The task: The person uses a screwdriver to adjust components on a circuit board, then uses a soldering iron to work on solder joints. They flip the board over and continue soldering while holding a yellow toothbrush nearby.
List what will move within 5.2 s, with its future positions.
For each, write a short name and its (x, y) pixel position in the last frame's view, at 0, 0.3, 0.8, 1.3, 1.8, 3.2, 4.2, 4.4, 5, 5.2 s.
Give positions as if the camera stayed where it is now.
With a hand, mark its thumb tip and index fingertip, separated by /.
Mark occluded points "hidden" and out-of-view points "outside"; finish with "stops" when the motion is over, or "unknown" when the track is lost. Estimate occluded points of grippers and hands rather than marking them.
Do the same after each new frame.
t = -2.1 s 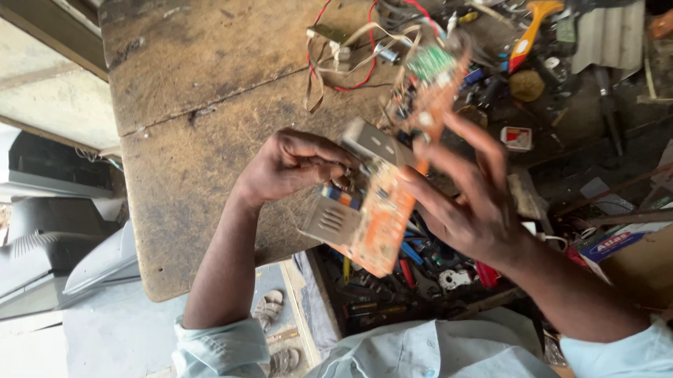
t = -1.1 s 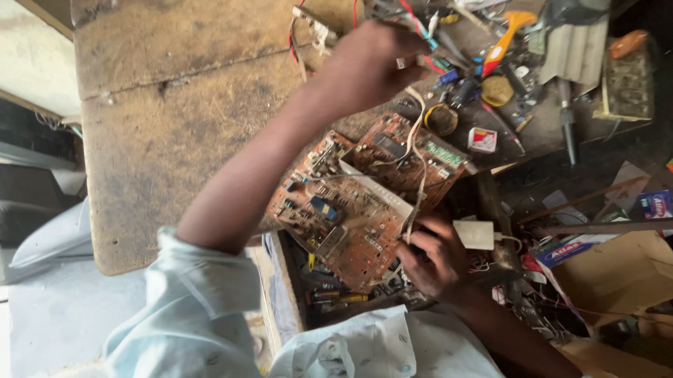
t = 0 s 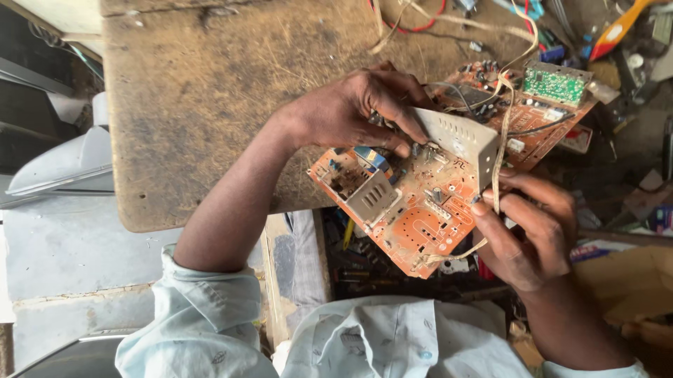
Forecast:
orange and green circuit board: (447, 168) (442, 139) (390, 71) (404, 53) (409, 46) (416, 44) stops
black-handled soldering iron: outside outside outside outside outside (500, 129) (498, 130) (499, 131) (494, 137) (486, 141)
left hand: (407, 157)/(426, 143) (399, 135)/(417, 118) (368, 82)/(380, 62) (344, 72)/(349, 46) (338, 71)/(355, 35) (369, 71)/(383, 58) (371, 69)/(384, 55) stops
right hand: (468, 198)/(472, 205) (468, 153)/(472, 163) (386, 67)/outside outside/(669, 153) outside/(662, 181) (537, 140)/(535, 131) (526, 148)/(529, 138) (527, 147)/(530, 137) (517, 148)/(523, 143) (510, 159)/(522, 152)

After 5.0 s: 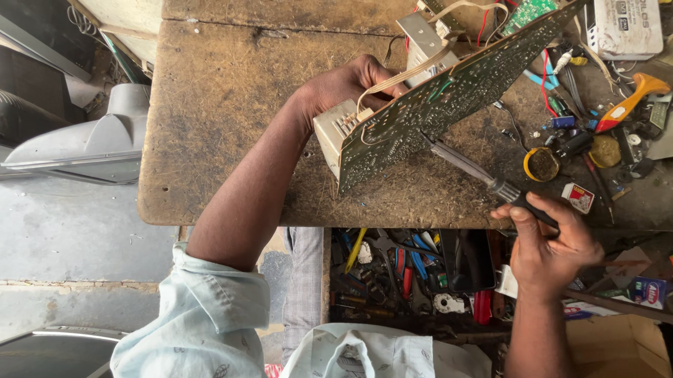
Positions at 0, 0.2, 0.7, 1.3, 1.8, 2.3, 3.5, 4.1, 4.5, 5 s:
black-handled soldering iron: (503, 190) (497, 193) (492, 195) (497, 196) (498, 198) (509, 193) (538, 161) (537, 167) (538, 178) (538, 186)
right hand: (519, 204)/(525, 199) (513, 212)/(524, 208) (499, 215)/(516, 211) (505, 214)/(516, 206) (504, 214)/(519, 216) (527, 210)/(534, 205) (567, 190)/(592, 171) (556, 197)/(584, 168) (543, 203)/(576, 182) (542, 212)/(573, 196)

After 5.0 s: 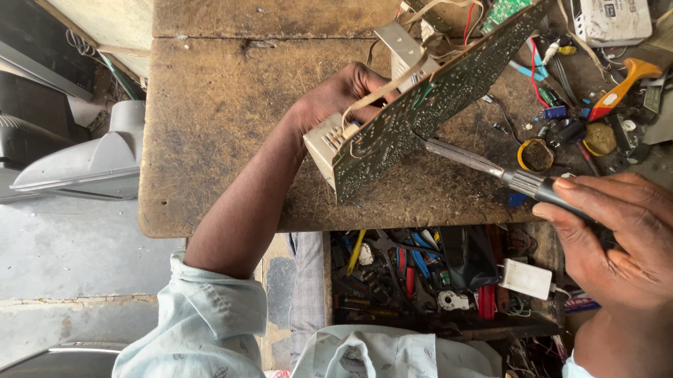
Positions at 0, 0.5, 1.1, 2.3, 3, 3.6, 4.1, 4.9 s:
orange and green circuit board: (431, 103) (434, 102) (429, 105) (393, 129) (389, 123) (421, 163) (399, 189) (372, 166)
black-handled soldering iron: (519, 182) (519, 185) (517, 191) outside (671, 197) (671, 197) hidden hidden
left hand: (388, 122)/(397, 109) (389, 122)/(399, 114) (386, 125)/(396, 113) (391, 100)/(404, 111) (365, 127)/(369, 119) (389, 164)/(396, 160) (387, 144)/(387, 144) (407, 140)/(409, 135)
right hand: (536, 206)/(565, 189) (535, 208)/(565, 191) (536, 214)/(560, 200) outside (620, 204)/(656, 193) (448, 150)/(457, 133) (424, 221)/(432, 222) (409, 135)/(418, 120)

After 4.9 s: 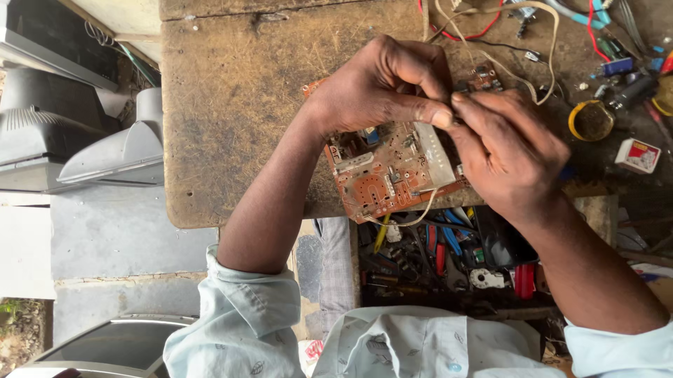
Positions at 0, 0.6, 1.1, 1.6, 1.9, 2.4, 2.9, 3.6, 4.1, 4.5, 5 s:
orange and green circuit board: (405, 152) (423, 142) (423, 138) (425, 144) (423, 138) (419, 138) (423, 140) (419, 136) (412, 136) (419, 137) (427, 129)
small dark capacitor: (455, 113) (613, 94) (602, 90) stops
left hand: (447, 122)/(449, 115) (409, 78)/(418, 73) (403, 108)/(413, 93) (389, 112)/(414, 98) (378, 107)/(423, 98) (388, 124)/(399, 114) (383, 138)/(412, 96) (395, 117)/(397, 101) (394, 108)/(377, 103) (378, 86)/(384, 58) (345, 65)/(343, 39)
right hand: (448, 114)/(461, 97) (608, 115)/(619, 104) (478, 187)/(498, 162) (481, 169)/(492, 152) (480, 172)/(492, 152) (481, 175)/(491, 154) (479, 172)/(490, 155) (475, 182)/(491, 152) (509, 164)/(510, 149) (522, 158)/(525, 140) (533, 156)/(536, 137)

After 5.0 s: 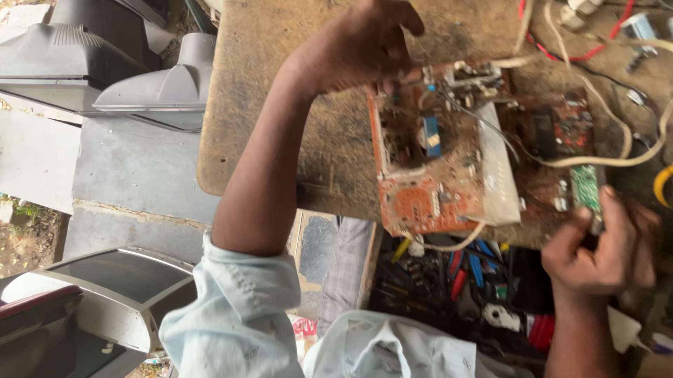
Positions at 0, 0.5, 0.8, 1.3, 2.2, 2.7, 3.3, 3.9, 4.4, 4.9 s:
orange and green circuit board: (484, 152) (481, 150) (479, 153) (480, 155) (482, 154) (481, 152) (484, 154) (482, 151) (475, 157) (469, 159)
left hand: (409, 59)/(413, 29) (404, 62)/(416, 30) (423, 51)/(427, 22) (424, 58)/(439, 42) (437, 77)/(452, 54) (431, 77)/(449, 51) (434, 68)/(453, 54) (429, 74)/(452, 47) (427, 78)/(451, 56) (436, 94)/(448, 65)
right hand: (597, 211)/(608, 191) (599, 210)/(612, 190) (595, 207)/(608, 190) (596, 203)/(609, 190) (601, 207)/(617, 190) (597, 210)/(616, 191) (570, 217)/(597, 202) (572, 215)/(592, 201) (568, 216)/(590, 200) (566, 219)/(587, 202)

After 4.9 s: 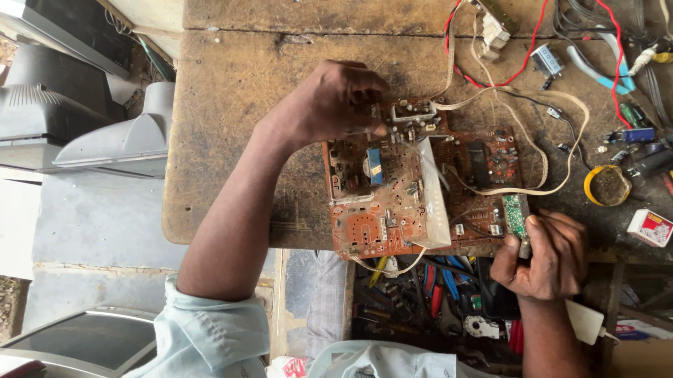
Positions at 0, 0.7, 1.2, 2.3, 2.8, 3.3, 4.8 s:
orange and green circuit board: (423, 184) (423, 182) (430, 181) (428, 185) (419, 184) (414, 215) (380, 212)
red-handled screwdriver: (516, 336) (516, 336) (516, 336) (516, 336) (516, 336) (516, 336) (532, 345)
left hand: (385, 126)/(392, 99) (387, 126)/(392, 100) (382, 123)/(398, 90) (382, 120)/(398, 93) (379, 103)/(386, 84) unknown
right hand: (517, 232)/(532, 215) (519, 231)/(531, 216) (529, 239)/(543, 223) (525, 229)/(539, 218) (526, 232)/(533, 212) (504, 247)/(519, 232) (519, 367)/(542, 369)

